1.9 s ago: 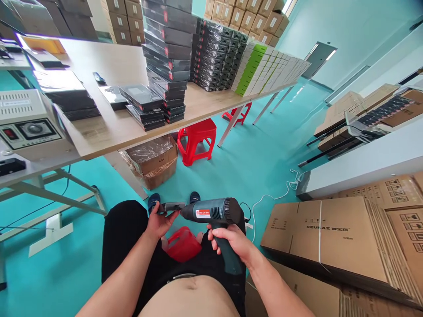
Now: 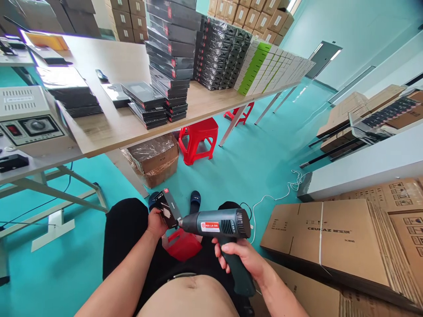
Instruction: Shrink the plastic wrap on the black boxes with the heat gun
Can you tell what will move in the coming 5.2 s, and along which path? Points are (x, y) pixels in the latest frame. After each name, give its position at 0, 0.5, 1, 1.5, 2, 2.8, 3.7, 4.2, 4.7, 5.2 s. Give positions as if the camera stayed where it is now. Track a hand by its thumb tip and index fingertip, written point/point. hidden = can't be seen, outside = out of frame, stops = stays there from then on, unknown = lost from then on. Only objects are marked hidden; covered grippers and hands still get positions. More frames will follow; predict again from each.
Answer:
heat gun: (219, 224) (222, 207) (217, 199) (220, 226) (213, 228) (231, 208) (199, 215) (202, 197) (213, 189) (215, 195)
black shrink-wrapped box: (166, 208) (176, 216) (175, 215) (169, 211) (170, 211) (172, 210) (171, 211) (173, 214) (173, 212) (173, 210)
right hand: (221, 244)/(212, 239) (223, 224)/(215, 220) (218, 218)/(210, 215) (225, 251)/(217, 247) (216, 251)/(208, 246) (234, 220)/(226, 218) (207, 232)/(201, 229) (206, 218)/(200, 216) (208, 205)/(205, 204) (215, 214)/(210, 212)

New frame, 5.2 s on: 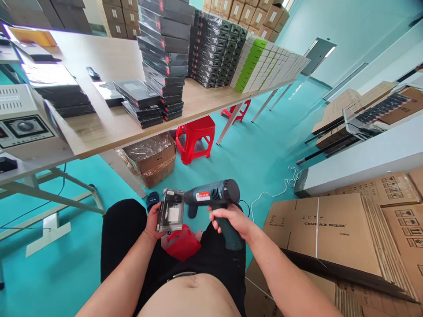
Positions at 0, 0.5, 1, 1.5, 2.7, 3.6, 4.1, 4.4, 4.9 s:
heat gun: (213, 195) (199, 213) (207, 206) (203, 207) (223, 213) (221, 216) (216, 222) (225, 208) (231, 207)
black shrink-wrapped box: (171, 210) (165, 209) (170, 208) (167, 206) (169, 207) (163, 207) (163, 208) (175, 219) (179, 214)
left hand: (163, 204)/(173, 202) (162, 201)/(170, 202) (161, 201)/(168, 204) (161, 201)/(166, 203) (163, 206)/(168, 202) (160, 210)/(164, 202) (163, 211)/(166, 209) (171, 215)/(172, 216) (173, 218)/(175, 211)
right hand: (214, 214)/(209, 212) (208, 236)/(201, 232) (204, 226)/(199, 224) (203, 227)/(199, 224) (227, 230)/(219, 227) (223, 239)/(215, 234) (223, 244)/(214, 239) (228, 226)/(219, 222) (234, 224)/(225, 220)

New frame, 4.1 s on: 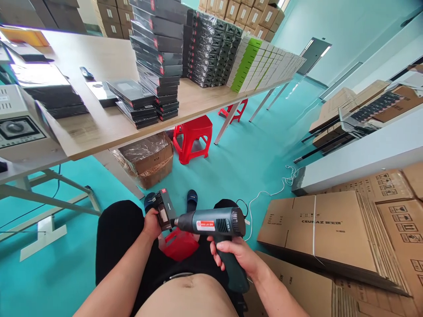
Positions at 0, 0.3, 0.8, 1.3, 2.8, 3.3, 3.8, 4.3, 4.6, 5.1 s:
heat gun: (214, 222) (222, 208) (229, 207) (225, 213) (232, 214) (229, 207) (226, 206) (205, 212) (203, 212) (219, 207)
black shrink-wrapped box: (162, 209) (174, 219) (178, 214) (176, 212) (174, 214) (180, 209) (182, 211) (172, 213) (170, 213) (180, 211)
left hand: (162, 212)/(165, 210) (169, 216)/(171, 217) (172, 219)/(173, 211) (174, 215)/(174, 207) (171, 210)/(175, 208) (175, 218)/(177, 207) (173, 218)/(179, 209) (171, 219)/(178, 209) stops
right hand: (221, 244)/(212, 239) (226, 226)/(216, 222) (232, 224)/(223, 220) (229, 232)/(221, 228) (237, 232)/(228, 228) (233, 223)/(224, 221) (229, 222)/(222, 220) (210, 231)/(205, 229) (211, 230)/(205, 227) (218, 224)/(213, 222)

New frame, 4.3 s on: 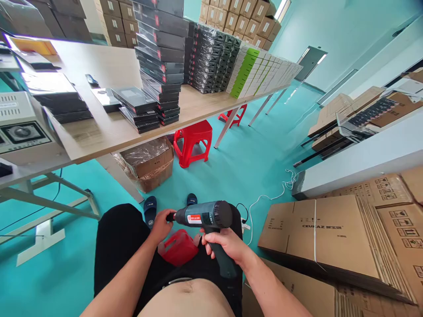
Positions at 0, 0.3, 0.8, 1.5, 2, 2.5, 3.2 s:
heat gun: (204, 216) (203, 216) (218, 211) (205, 216) (201, 210) (211, 230) (197, 202)
black shrink-wrapped box: (171, 217) (170, 217) (180, 215) (167, 220) (164, 221) (164, 216) (167, 223)
left hand: (170, 223)/(178, 213) (170, 223)/(178, 212) (170, 221)/(175, 211) (161, 217)/(162, 215) (160, 216)/(161, 214) (158, 213)/(160, 212) (162, 209)/(172, 210)
right hand: (210, 235)/(205, 233) (210, 233)/(205, 231) (218, 227)/(212, 225) (211, 239)/(205, 237) (206, 232)/(200, 230) (217, 256)/(208, 250) (202, 224)/(196, 221)

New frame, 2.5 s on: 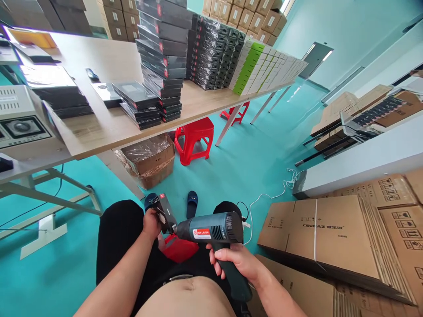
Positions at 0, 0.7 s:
heat gun: (211, 228) (198, 200)
left hand: (158, 210)/(160, 208) (162, 206)/(171, 207)
right hand: (216, 253)/(208, 247) (202, 221)/(196, 218)

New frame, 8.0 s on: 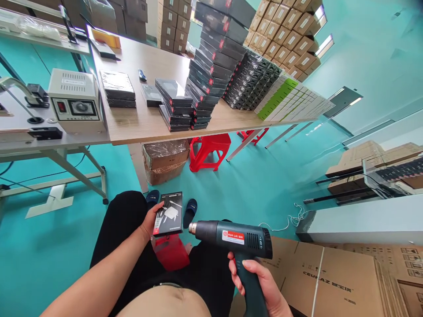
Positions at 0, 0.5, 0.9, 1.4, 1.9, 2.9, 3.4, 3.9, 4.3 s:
heat gun: (235, 238) (230, 238) (230, 240) (210, 245) (211, 219) (207, 207) (211, 236) (224, 216) (204, 224)
left hand: (167, 204)/(174, 208) (164, 208)/(170, 206) (161, 202)/(174, 204) (178, 210)/(171, 210) unknown
right hand: (243, 260)/(230, 255) (237, 261)/(224, 256) (237, 264)/(224, 260) (217, 272)/(206, 267) (210, 237)/(205, 235) (206, 229)/(201, 225) (217, 258)/(208, 251) (225, 231)/(216, 227) (207, 245)/(200, 239)

